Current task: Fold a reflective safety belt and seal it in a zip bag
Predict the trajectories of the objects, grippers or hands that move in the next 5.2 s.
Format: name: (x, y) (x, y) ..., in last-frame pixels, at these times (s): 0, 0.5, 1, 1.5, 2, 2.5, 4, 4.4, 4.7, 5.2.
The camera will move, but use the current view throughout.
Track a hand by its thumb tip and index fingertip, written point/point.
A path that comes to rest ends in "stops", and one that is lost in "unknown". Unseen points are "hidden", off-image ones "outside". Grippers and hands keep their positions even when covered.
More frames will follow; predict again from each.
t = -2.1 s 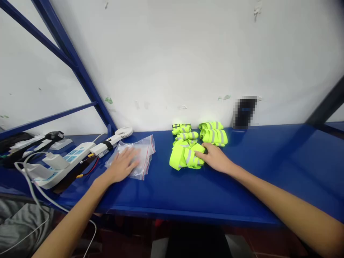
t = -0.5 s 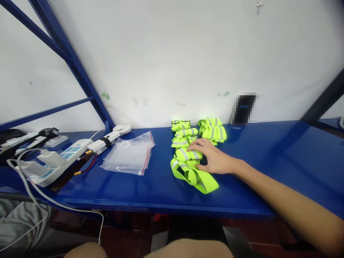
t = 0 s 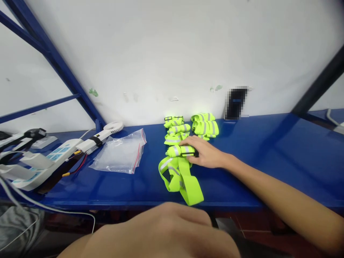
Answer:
neon yellow reflective safety belt: (181, 169) (172, 183) (176, 172) (173, 177) (183, 176) (189, 176) (189, 179) (189, 180) (190, 179) (190, 182)
right hand: (188, 157)/(179, 146) (183, 144)/(180, 141) (197, 127)/(185, 132) (187, 148)/(180, 130) (193, 130)/(190, 128) (194, 127)/(182, 131) (184, 142)/(182, 143) (183, 142)/(181, 146) (187, 142)/(183, 141) (186, 144)/(182, 134)

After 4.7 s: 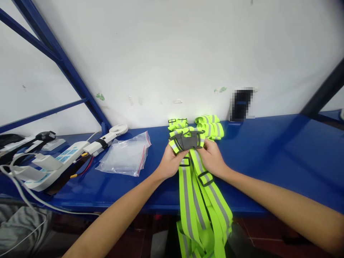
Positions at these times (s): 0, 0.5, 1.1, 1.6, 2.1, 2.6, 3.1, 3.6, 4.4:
left hand: (190, 149)/(188, 141) (194, 152)/(189, 143) (188, 147)/(186, 140) (184, 149)/(184, 141) (188, 147)/(182, 135) (188, 145)/(183, 136) (188, 147)/(183, 140) (182, 145)/(176, 130) (181, 142)/(175, 132)
right hand: (194, 145)/(189, 144) (193, 147)/(189, 137) (189, 147)/(182, 134) (190, 145)/(183, 136) (190, 145)/(188, 135) (196, 140)/(188, 141) (199, 141)/(189, 141) (195, 150)/(188, 138) (188, 148)/(185, 140)

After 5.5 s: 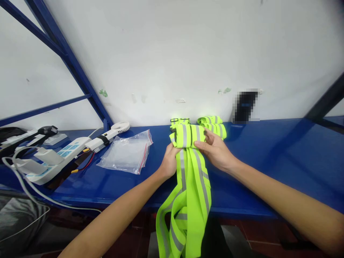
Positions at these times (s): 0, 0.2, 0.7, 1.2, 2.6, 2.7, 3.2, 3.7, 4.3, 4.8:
neon yellow reflective safety belt: (189, 172) (190, 173) (189, 172) (186, 174) (182, 167) (182, 167) (181, 165) (185, 164) (187, 158) (183, 159)
left hand: (183, 147)/(185, 143) (194, 153)/(192, 142) (187, 143)/(184, 132) (181, 141)/(180, 133) (185, 145)/(174, 126) (184, 144)/(175, 126) (185, 148)/(183, 134) (184, 150)/(179, 129) (190, 150)/(180, 134) (189, 156)/(182, 135)
right hand: (194, 142)/(193, 128) (194, 142)/(195, 126) (194, 144)/(195, 133) (194, 145)/(194, 127) (187, 152)/(185, 143) (187, 153)/(184, 142) (195, 141)/(185, 137) (195, 144)/(190, 137) (193, 148)/(192, 136) (191, 156)/(186, 145)

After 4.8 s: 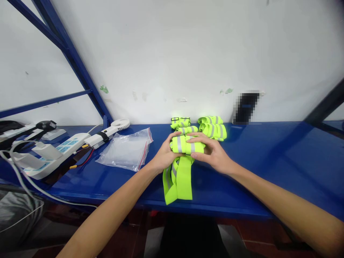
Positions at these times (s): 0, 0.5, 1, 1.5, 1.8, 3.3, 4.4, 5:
neon yellow reflective safety belt: (184, 158) (184, 157) (185, 151) (185, 149) (187, 151) (200, 137) (199, 140) (192, 149)
left hand: (190, 155)/(183, 134) (190, 157)/(183, 131) (189, 149)/(176, 124) (190, 154)/(177, 123) (194, 159)/(179, 122) (186, 152)/(192, 136) (202, 158)/(202, 156) (193, 151)/(199, 154)
right hand: (192, 155)/(187, 144) (191, 155)/(186, 142) (192, 155)/(193, 126) (194, 143)/(189, 131) (194, 155)/(192, 125) (207, 129)/(200, 119) (205, 128)/(201, 118) (193, 151)/(190, 138)

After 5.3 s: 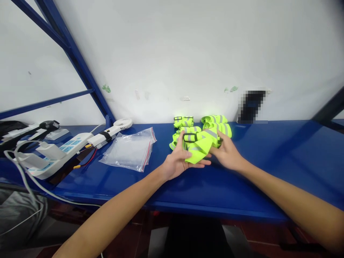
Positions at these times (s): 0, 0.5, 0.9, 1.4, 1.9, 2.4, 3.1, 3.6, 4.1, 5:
neon yellow reflective safety belt: (200, 145) (200, 151) (200, 156) (197, 156) (193, 155) (195, 153) (195, 152) (201, 155) (202, 156) (202, 151)
clear zip bag with red seal: (128, 152) (128, 152) (128, 152) (128, 152) (128, 152) (128, 152) (128, 152) (128, 152) (128, 152) (143, 138)
left hand: (195, 154)/(193, 135) (201, 159)/(198, 137) (202, 162)/(201, 154) (197, 153)/(200, 146) (198, 156)/(190, 131) (190, 148)/(193, 141) (186, 149)/(190, 135) (195, 143)/(201, 141) (188, 137)/(192, 139) (160, 140)/(160, 124)
right hand: (202, 146)/(199, 131) (202, 152)/(193, 136) (201, 154)/(192, 141) (200, 152)/(193, 139) (193, 159)/(189, 141) (192, 161)/(189, 142) (188, 158)/(191, 142) (193, 152)/(200, 144) (197, 148)/(204, 145) (199, 141)/(206, 141)

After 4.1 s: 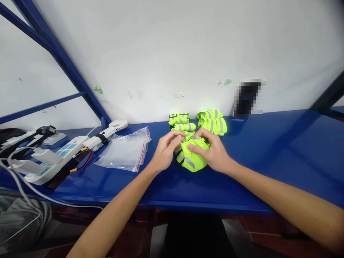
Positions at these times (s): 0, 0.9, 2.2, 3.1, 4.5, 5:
neon yellow reflective safety belt: (193, 154) (194, 148) (204, 131) (200, 140) (195, 142) (185, 139)
clear zip bag with red seal: (124, 151) (136, 139) (169, 135) (176, 142) (175, 142) (172, 142)
left hand: (179, 135)/(184, 137) (153, 140)/(154, 123) (198, 152)/(195, 116) (208, 153)/(195, 123) (198, 152)/(196, 124) (193, 147)/(191, 125)
right hand: (188, 145)/(195, 142) (191, 138)/(198, 138) (211, 117)/(212, 120) (201, 128)/(208, 131) (198, 131)/(201, 134) (194, 133)/(193, 126)

